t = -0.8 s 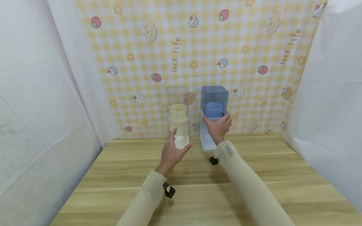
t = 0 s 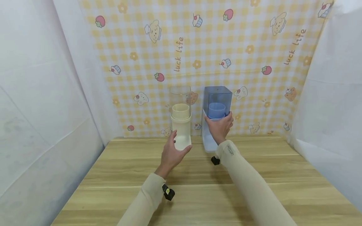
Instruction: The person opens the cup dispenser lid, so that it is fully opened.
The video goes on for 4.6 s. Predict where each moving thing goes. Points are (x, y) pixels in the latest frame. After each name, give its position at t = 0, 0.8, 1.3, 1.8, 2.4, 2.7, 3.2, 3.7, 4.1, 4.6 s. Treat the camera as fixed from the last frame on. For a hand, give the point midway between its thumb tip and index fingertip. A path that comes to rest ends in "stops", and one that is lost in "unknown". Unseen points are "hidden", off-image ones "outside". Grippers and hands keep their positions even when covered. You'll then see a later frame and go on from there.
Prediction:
light blue cup dispenser body: (214, 127) (213, 138) (210, 146) (204, 157) (198, 166) stops
smoky blue translucent square lid: (217, 102) (217, 110) (214, 117) (207, 126) (199, 136) stops
left hand: (182, 138) (183, 143) (182, 146) (181, 148) (182, 153) (183, 155) stops
right hand: (216, 113) (219, 122) (218, 131) (216, 141) (209, 147) (208, 146) (210, 135) (206, 134) stops

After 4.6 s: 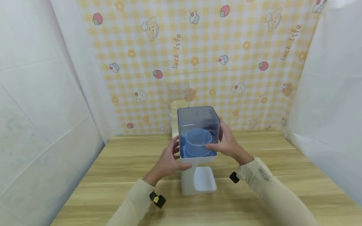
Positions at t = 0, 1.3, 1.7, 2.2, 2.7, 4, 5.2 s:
smoky blue translucent square lid: (199, 131) (209, 124) (226, 118) (244, 121) hidden (237, 162) (238, 167)
right hand: (204, 129) (214, 124) (233, 119) (252, 117) unknown

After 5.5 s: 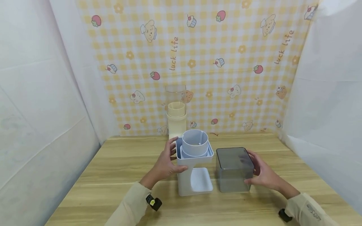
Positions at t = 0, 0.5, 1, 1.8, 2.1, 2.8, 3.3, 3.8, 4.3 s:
light blue cup dispenser body: (194, 162) (193, 162) (193, 160) (191, 157) (192, 155) (193, 152) (196, 148) (198, 147) (199, 146)
left hand: (181, 153) (180, 151) (179, 150) (177, 146) (177, 143) (179, 136) (179, 133) (184, 132) (189, 133)
right hand: (244, 167) (251, 158) (244, 149) (217, 136) (208, 133) (199, 129) (199, 127) (200, 125) (202, 124)

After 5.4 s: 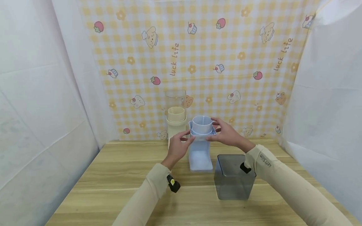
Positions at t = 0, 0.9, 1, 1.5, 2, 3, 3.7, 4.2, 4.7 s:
light blue cup dispenser body: (201, 142) (202, 140) (202, 140) (202, 139) (201, 136) (201, 129) stops
left hand: (191, 134) (180, 145) (180, 145) (184, 149) (183, 149) (180, 150) (177, 151) (174, 150) (174, 150)
right hand: (206, 128) (208, 126) (208, 127) (208, 126) (208, 122) (206, 116) (206, 115) (202, 110) (193, 103)

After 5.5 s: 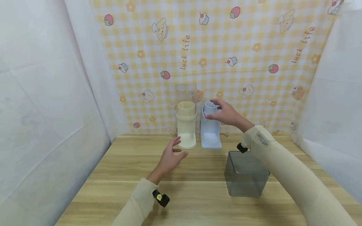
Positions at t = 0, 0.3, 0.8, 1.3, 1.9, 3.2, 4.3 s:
smoky blue translucent square lid: (247, 173) (247, 173) (247, 173) (247, 173) (245, 173) (231, 159) (216, 149)
left hand: (182, 144) (177, 132) (176, 112) (182, 93) (181, 94) stops
right hand: (207, 108) (215, 119) (237, 143) (254, 157) (255, 162) (238, 148) (223, 138)

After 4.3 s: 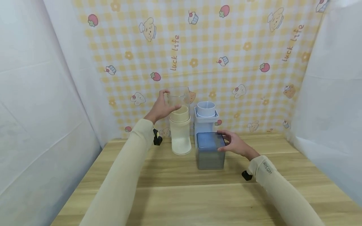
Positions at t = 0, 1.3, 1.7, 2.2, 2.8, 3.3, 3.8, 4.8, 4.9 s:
cream cup dispenser with clear lid: (180, 121) (181, 122) (180, 125) (182, 128) (178, 135) (176, 148) (176, 158) (188, 165) (188, 165)
left hand: (173, 98) (172, 97) (170, 98) (174, 100) (170, 107) (167, 119) (166, 130) (181, 141) (181, 141)
right hand: (216, 140) (226, 157) (220, 169) (212, 168) (210, 164) (209, 163) (212, 163) (220, 158) (219, 158)

